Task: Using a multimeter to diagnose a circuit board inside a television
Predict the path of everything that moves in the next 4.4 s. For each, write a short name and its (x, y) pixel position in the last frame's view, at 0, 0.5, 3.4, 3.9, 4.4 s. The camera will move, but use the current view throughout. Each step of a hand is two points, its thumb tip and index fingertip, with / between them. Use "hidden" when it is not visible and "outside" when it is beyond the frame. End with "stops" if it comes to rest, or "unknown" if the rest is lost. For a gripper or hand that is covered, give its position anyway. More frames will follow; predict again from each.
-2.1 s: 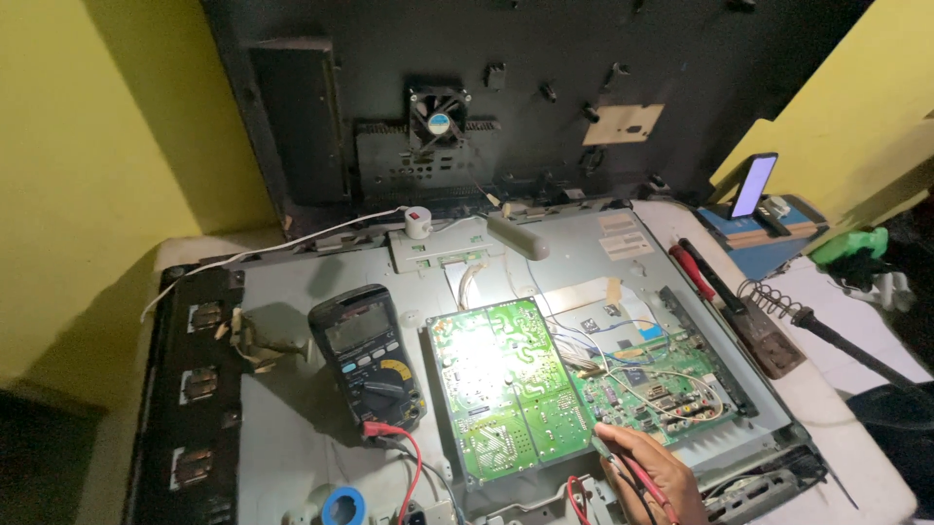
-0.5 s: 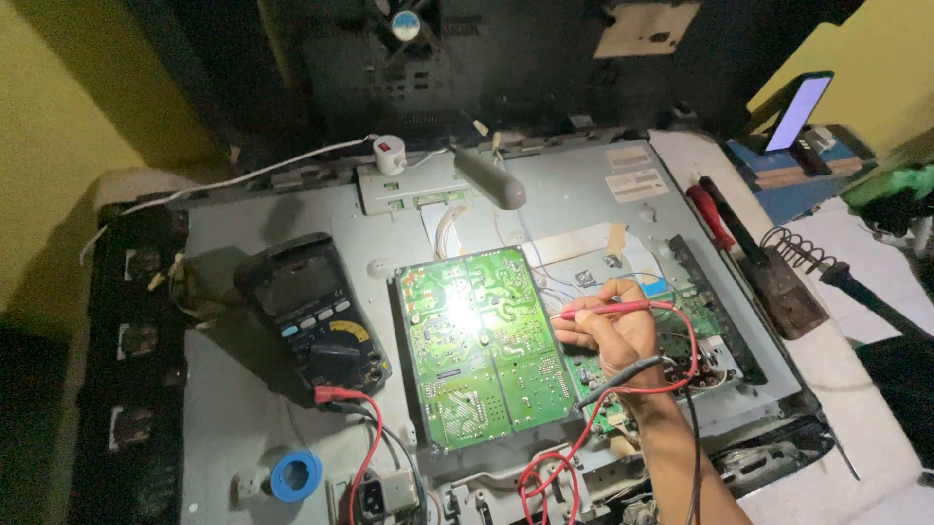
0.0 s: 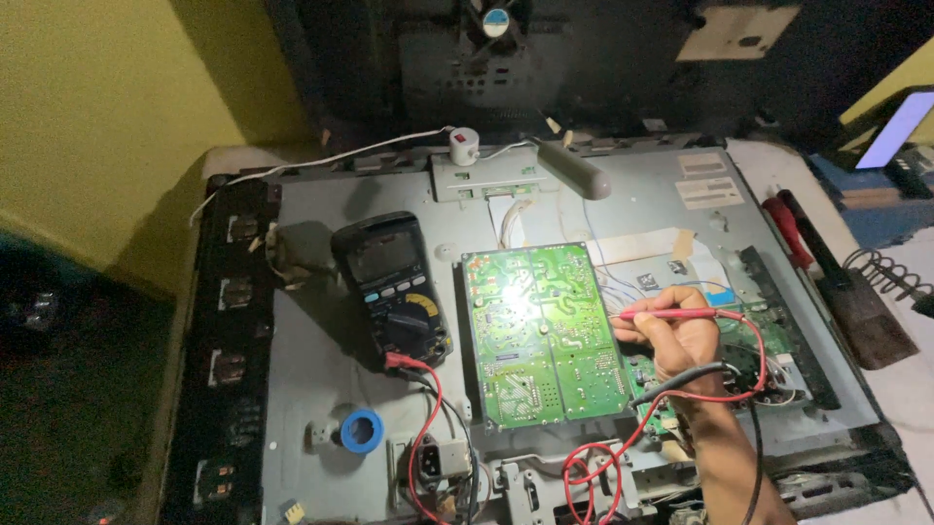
red multimeter probe: (670, 314) (657, 317) outside (713, 337) (672, 345)
black multimeter probe: (673, 384) (673, 384) (673, 430) stops
right hand: (641, 313)/(655, 306) (620, 315)/(623, 313) outside (683, 335)/(688, 328) (649, 345)/(659, 332)

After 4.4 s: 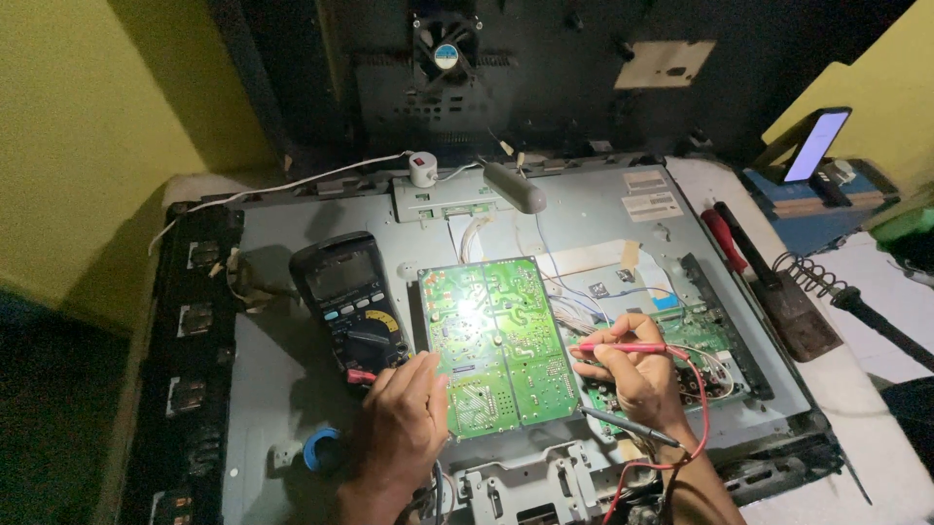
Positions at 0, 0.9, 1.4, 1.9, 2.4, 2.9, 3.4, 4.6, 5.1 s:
right hand: (602, 348)/(611, 335) (590, 347)/(593, 350) (593, 356)/(597, 356) (589, 356)/(592, 356) (589, 350)/(592, 355) (589, 353)/(590, 354) (589, 354)/(590, 355) (583, 356)/(586, 356) (582, 352)/(583, 352)

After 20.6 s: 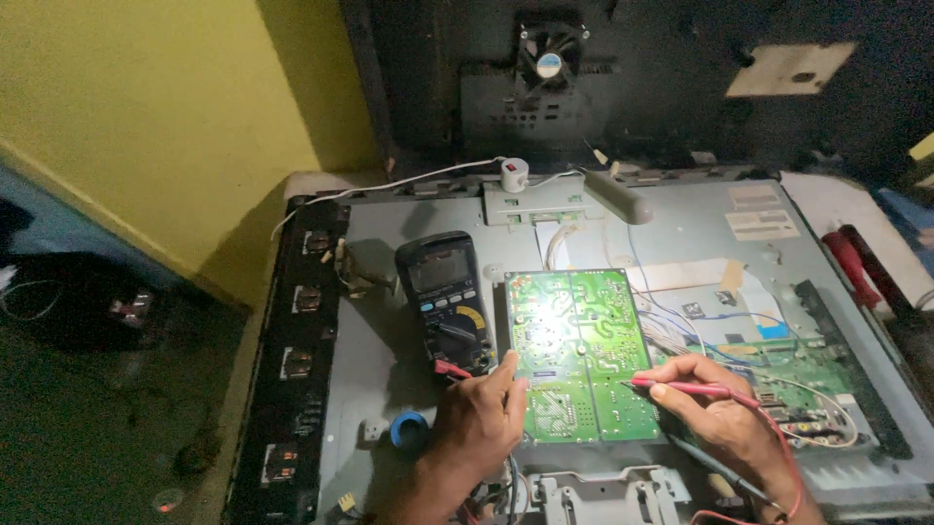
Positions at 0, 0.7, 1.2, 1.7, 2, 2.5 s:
red multimeter probe: (684, 388) (687, 387) (686, 385) (685, 385) (687, 385) (705, 386)
right hand: (655, 390)/(653, 386) (658, 391)/(657, 387) (659, 388)/(655, 383) (658, 389)/(656, 383) (657, 388)/(656, 383) (678, 389)/(676, 386)

